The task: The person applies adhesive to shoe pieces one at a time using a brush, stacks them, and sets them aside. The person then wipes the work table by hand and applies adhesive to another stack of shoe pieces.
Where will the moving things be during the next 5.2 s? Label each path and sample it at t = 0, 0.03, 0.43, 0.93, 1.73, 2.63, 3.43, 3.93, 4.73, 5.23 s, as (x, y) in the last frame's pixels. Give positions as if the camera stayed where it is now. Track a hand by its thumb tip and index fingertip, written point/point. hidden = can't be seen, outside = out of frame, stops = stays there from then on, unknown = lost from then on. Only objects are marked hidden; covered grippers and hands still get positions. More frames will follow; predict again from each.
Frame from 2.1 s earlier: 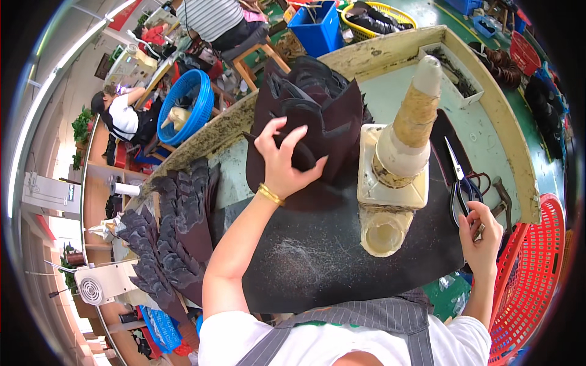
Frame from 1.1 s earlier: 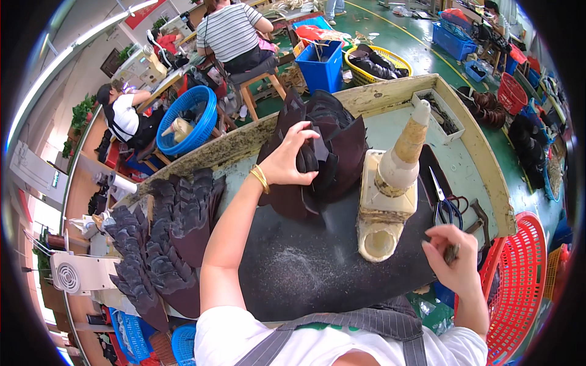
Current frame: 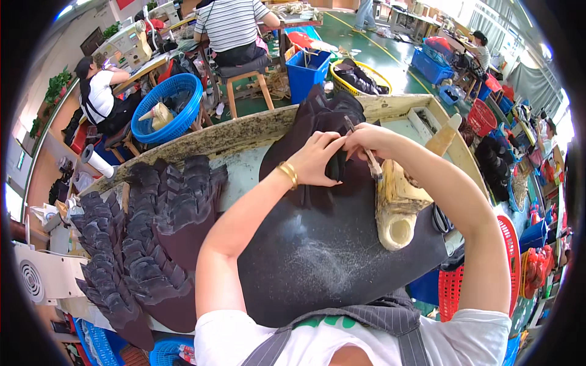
glue brush: (364, 149) (364, 145) (357, 135) (353, 132) (298, 161) (340, 154) (354, 103) (368, 110) (370, 107) (372, 106)
stack of maroon shoe pieces: (316, 174) (315, 171) (298, 173) (273, 166) (248, 164) (291, 172) (316, 158) (307, 151) (329, 148) (310, 173)
left hand: (338, 181)/(350, 138) (338, 180)/(346, 136) (322, 171)/(311, 141) (292, 165)/(273, 134) (262, 157)/(255, 118) (321, 160)/(298, 129) (352, 143)/(326, 114) (334, 121)/(301, 94) (374, 138)/(349, 108) (318, 148)/(291, 136)
right hand: (349, 144)/(348, 149) (347, 140)/(345, 144) (335, 131)/(344, 134) (336, 131)/(341, 133) (267, 139)/(287, 160) (321, 153)/(320, 152) (358, 122)/(361, 118) (347, 117)/(347, 107) (369, 129)/(369, 130) (346, 116)/(350, 125)

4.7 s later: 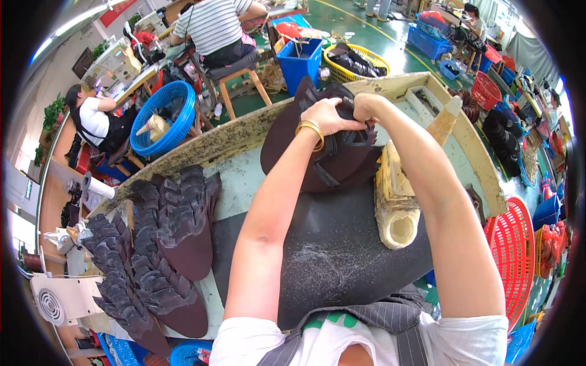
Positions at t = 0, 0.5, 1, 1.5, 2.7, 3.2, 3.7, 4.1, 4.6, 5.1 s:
glue brush: (356, 100) (354, 99) (341, 290) (328, 295) (312, 307) (425, 276) (420, 222) (398, 241) (319, 233) (353, 249)
stack of maroon shoe pieces: (320, 146) (289, 179) (256, 311) (264, 307) (259, 312) (266, 312) (297, 288) stops
left hand: (367, 132)/(339, 100) (295, 156)/(267, 145) (293, 291)/(272, 269) (292, 308)/(267, 275) (290, 323)/(282, 290) (297, 320)/(288, 294) (338, 283)/(332, 247) (328, 328)/(324, 289) (337, 325)/(329, 287) (332, 326)/(327, 297)
right hand: (363, 120)/(364, 121) (324, 116)/(333, 124) (309, 296)/(320, 286) (306, 302)/(304, 286) (293, 307)/(295, 302) (393, 282)/(400, 269) (410, 218)/(410, 217) (395, 222)/(389, 220) (299, 232)/(308, 232) (339, 252)/(344, 250)

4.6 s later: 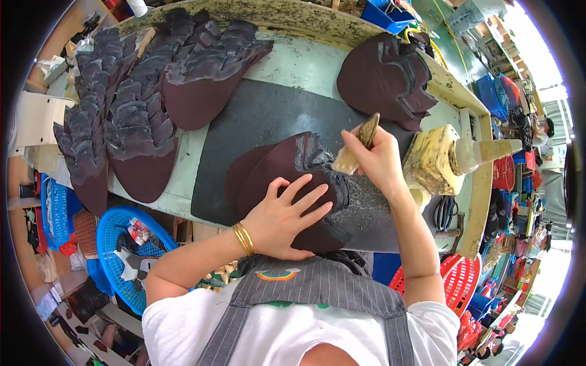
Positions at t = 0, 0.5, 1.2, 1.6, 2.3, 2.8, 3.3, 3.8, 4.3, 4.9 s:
glue brush: (357, 145) (376, 181) (362, 164) (312, 146) (343, 231) (312, 162) (322, 241) (446, 212) (417, 187) (338, 133)
maroon shoe piece: (291, 190) (291, 190) (291, 190) (291, 190) (291, 190) (291, 190) (261, 152) (191, 99) (199, 107) (199, 107)
left hand: (311, 252)/(330, 205) (306, 251)/(322, 215) (298, 248)/(319, 214) (300, 250)/(307, 224) (301, 242)/(292, 223) (305, 252)/(295, 228) (243, 185)/(250, 165) (250, 121)/(231, 98) (308, 249)/(326, 199) (312, 245)/(326, 203)
right hand: (341, 131)/(345, 138) (364, 175)/(366, 177) (350, 152)/(352, 157) (304, 153)/(313, 154) (331, 235)/(338, 230) (305, 158)/(307, 153) (315, 246)/(322, 237) (445, 207)/(444, 206) (422, 169)/(415, 166) (332, 125)/(339, 129)

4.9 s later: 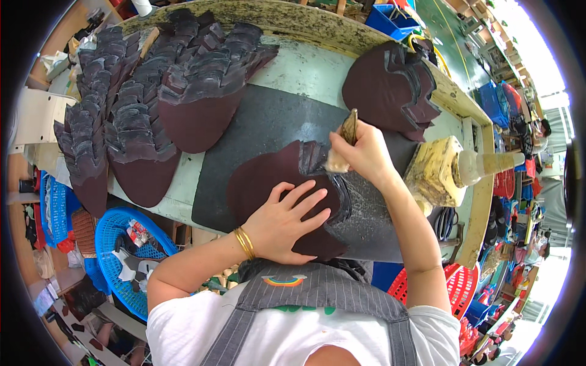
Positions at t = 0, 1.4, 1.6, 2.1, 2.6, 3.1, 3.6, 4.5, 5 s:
glue brush: (343, 143) (316, 149) (315, 152) (340, 209) (365, 178) (330, 127) (345, 261) (381, 171) (351, 143)
maroon shoe piece: (290, 199) (290, 199) (290, 199) (290, 199) (290, 199) (290, 199) (190, 129) (184, 111) (184, 111)
left hand: (313, 254)/(328, 213) (303, 254)/(310, 228) (304, 253)/(307, 229) (302, 253)/(299, 230) (305, 253)/(297, 229) (295, 250)/(295, 230) (183, 166)/(177, 139) (308, 256)/(328, 209) (307, 256)/(326, 217)
right hand: (337, 134)/(344, 139) (308, 149)/(320, 152) (303, 156)/(314, 158) (323, 216)/(330, 219) (351, 177)/(355, 175) (325, 133)/(332, 129) (332, 261)/(343, 255) (384, 164)/(380, 164) (347, 133)/(349, 138)

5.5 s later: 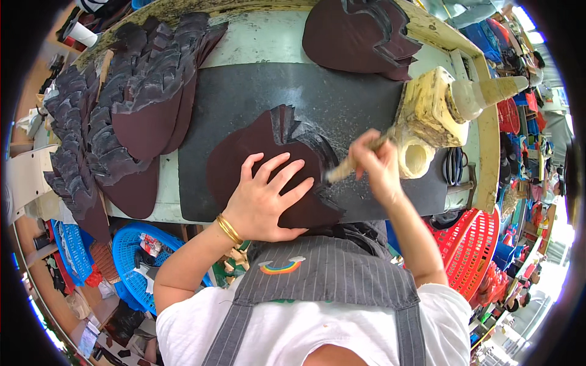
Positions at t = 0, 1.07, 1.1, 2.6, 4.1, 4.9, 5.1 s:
glue brush: (359, 157) (327, 171) (327, 165) (333, 232) (355, 147) (439, 162) (426, 160)
maroon shoe piece: (274, 167) (274, 167) (274, 167) (169, 124) (150, 123) stops
left hand: (301, 229)/(310, 185) (301, 229)/(293, 204) (300, 227)/(292, 202) (156, 175)/(149, 156) (291, 229)/(308, 184) (279, 228)/(301, 184) (287, 228)/(303, 189)
right hand: (354, 148)/(353, 150) (310, 166)/(320, 167) (310, 168)/(320, 169) (321, 233)/(331, 225) (346, 132)/(349, 136) (433, 152)/(433, 152) (421, 140)/(414, 138)

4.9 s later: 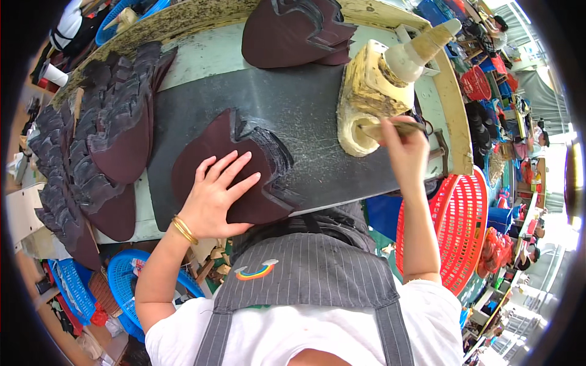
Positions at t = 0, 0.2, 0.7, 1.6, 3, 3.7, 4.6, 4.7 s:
glue brush: (392, 129) (374, 128) (254, 127) (300, 195) (317, 225) (422, 151) hidden hidden
yellowed glue pot: (373, 95) (373, 95) (373, 95) (373, 95) (373, 95) (367, 104) (406, 66) (398, 60)
cone-shaped glue pot cap: (419, 50) (419, 50) (419, 50) (419, 50) (419, 50) (419, 50) (439, 93) (437, 91)
maroon shoe piece: (233, 171) (233, 171) (233, 171) (233, 171) (112, 157) (127, 130) stops
left hand: (247, 225)/(258, 178) (255, 223)/(260, 182) (258, 223)/(257, 191) (259, 221)/(246, 197) (121, 158)/(106, 142) (354, 107)/(382, 41) (380, 96)/(428, 54) (379, 92)/(413, 37)
right hand: (382, 121)/(384, 121) (363, 111)/(359, 112) (238, 129)/(249, 127) (289, 198)/(297, 194) (300, 223)/(309, 215) (434, 144)/(428, 141) (435, 95)/(446, 91) (438, 99)/(448, 96)

